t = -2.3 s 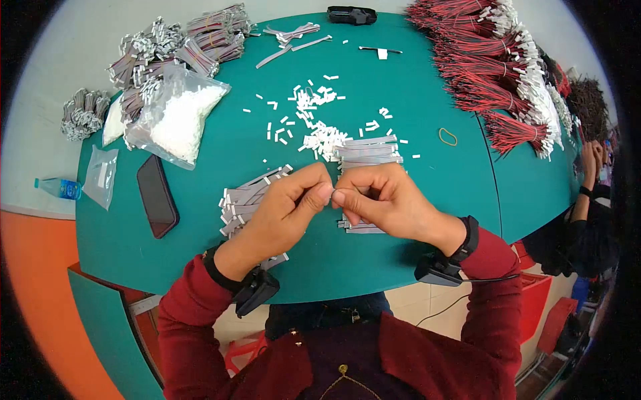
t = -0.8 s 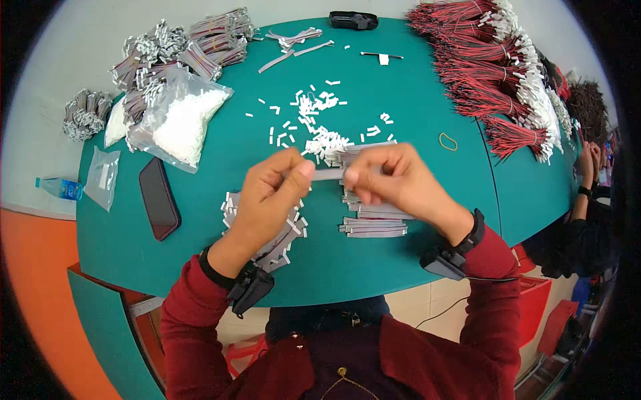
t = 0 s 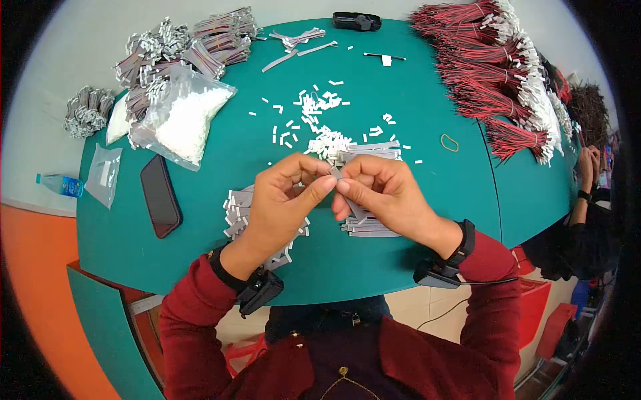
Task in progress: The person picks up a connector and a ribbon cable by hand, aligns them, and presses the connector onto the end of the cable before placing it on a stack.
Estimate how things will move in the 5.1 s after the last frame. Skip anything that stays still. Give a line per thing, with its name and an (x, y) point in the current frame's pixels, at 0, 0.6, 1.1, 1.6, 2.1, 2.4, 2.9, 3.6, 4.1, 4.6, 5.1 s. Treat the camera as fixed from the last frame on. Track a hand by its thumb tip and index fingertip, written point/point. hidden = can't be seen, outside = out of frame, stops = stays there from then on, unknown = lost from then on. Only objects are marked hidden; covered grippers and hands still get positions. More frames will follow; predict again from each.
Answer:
grey ribbon cable: (351, 200) (352, 201) (352, 200) (352, 201) (352, 202) (353, 207) (355, 209) (335, 182) (338, 180) (340, 179) (341, 166)
left hand: (333, 180)/(332, 171) (328, 178)/(330, 177) (325, 178)/(328, 178) (326, 179)/(327, 179) (329, 180)/(331, 176) (332, 184)/(335, 174) (328, 180)/(332, 180) (321, 173)/(326, 178) (321, 175)/(324, 178) (329, 183)/(329, 180) (261, 144)/(264, 135)

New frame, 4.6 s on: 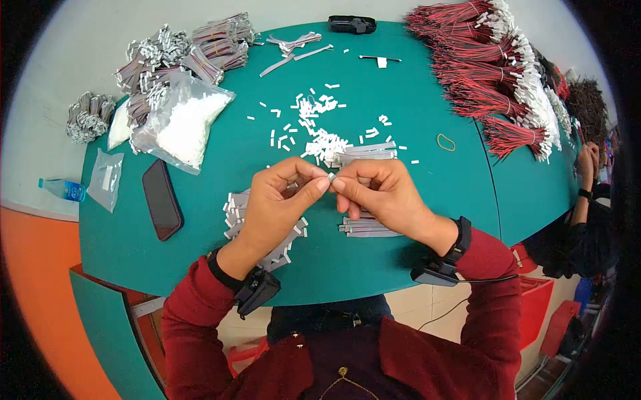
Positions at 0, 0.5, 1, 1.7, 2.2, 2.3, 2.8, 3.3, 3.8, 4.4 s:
small white connector: hidden hidden (285, 146) (323, 184) (325, 188) stops
left hand: (324, 184)/(325, 181) (259, 148)/(261, 138) (280, 150)/(280, 142) (315, 181)/(324, 175) (320, 184)/(329, 180) (320, 184)/(329, 180) unknown
right hand: (339, 183)/(338, 196) (344, 174)/(342, 186) (343, 177)/(341, 189) (342, 193)/(342, 204) (339, 198)/(339, 208) (339, 198)/(341, 209) (339, 195)/(339, 206) stops

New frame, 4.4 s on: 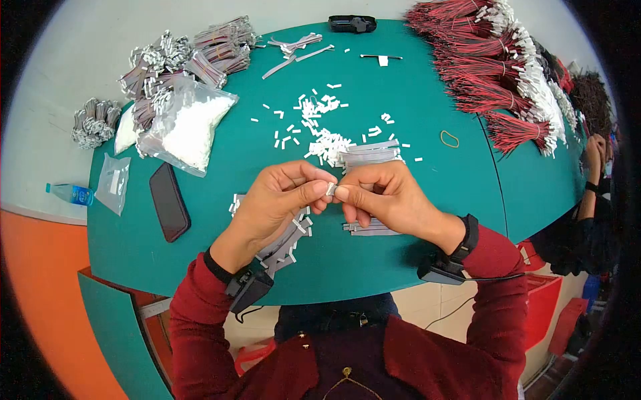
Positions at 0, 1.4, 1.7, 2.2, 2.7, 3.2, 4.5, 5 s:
grey ribbon cable: hidden hidden hidden hidden hidden hidden (364, 179) (362, 199)
left hand: (323, 185)/(332, 181) (324, 175)/(333, 175) (328, 182)/(325, 200) (335, 193)/(329, 209) (326, 185)/(324, 206) (334, 186)/(329, 205) (335, 198)/(329, 186) (343, 182)/(344, 176)
right hand: (341, 191)/(343, 207) (340, 189)/(347, 204) (341, 192)/(345, 208) (338, 202)/(349, 221) (337, 198)/(346, 218) (341, 198)/(352, 213) (370, 185)/(374, 189) (353, 187)/(348, 200)

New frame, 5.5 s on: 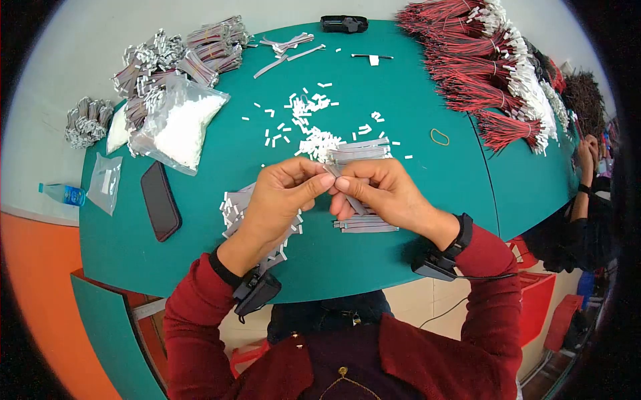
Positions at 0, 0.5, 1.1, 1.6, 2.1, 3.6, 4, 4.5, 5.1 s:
grey ribbon cable: (351, 199) (351, 201) (349, 202) (348, 201) (344, 203) (350, 217) (354, 217) (342, 180) (349, 173)
left hand: (327, 178)/(329, 177) (327, 179)/(327, 177) (326, 178)/(331, 182) (326, 178)/(326, 180) (326, 182)/(323, 184) (330, 186)/(335, 188) (328, 182)/(333, 184) (320, 166)/(331, 168) (311, 161)/(301, 156)
right hand: (342, 181)/(335, 197) (342, 181)/(334, 199) (343, 180)/(334, 197) (341, 179)/(332, 197) (338, 184)/(327, 196) (337, 196)/(333, 212) (337, 196)/(335, 212) (348, 178)/(344, 194) (357, 169)/(351, 183)

